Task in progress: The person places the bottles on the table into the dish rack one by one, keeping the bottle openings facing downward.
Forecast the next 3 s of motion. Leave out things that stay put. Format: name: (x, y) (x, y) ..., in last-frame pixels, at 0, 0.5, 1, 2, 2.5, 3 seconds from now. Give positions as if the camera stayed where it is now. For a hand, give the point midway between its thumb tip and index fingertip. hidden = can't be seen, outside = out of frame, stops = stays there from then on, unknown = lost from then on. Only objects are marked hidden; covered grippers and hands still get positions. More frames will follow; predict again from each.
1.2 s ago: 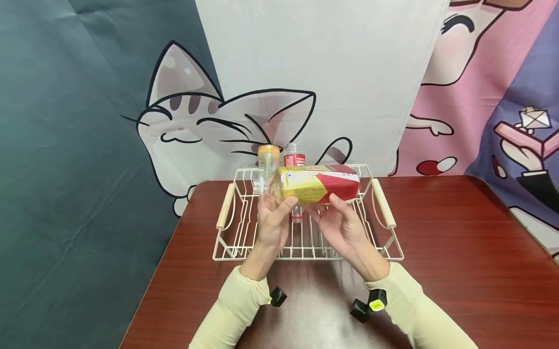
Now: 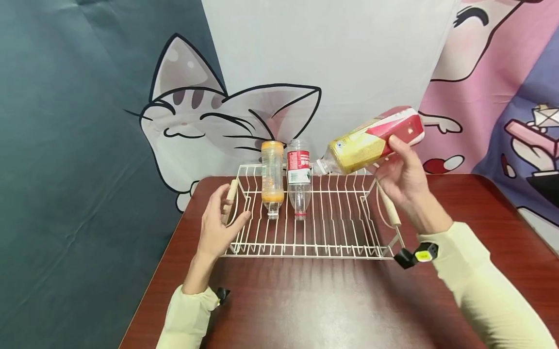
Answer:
plastic bottle with red and yellow label: (374, 142) (350, 151) (340, 176) (337, 183) stops
left hand: (239, 199) (239, 216) stops
right hand: (386, 130) (361, 135) (344, 158) (340, 166) (340, 166) (349, 163)

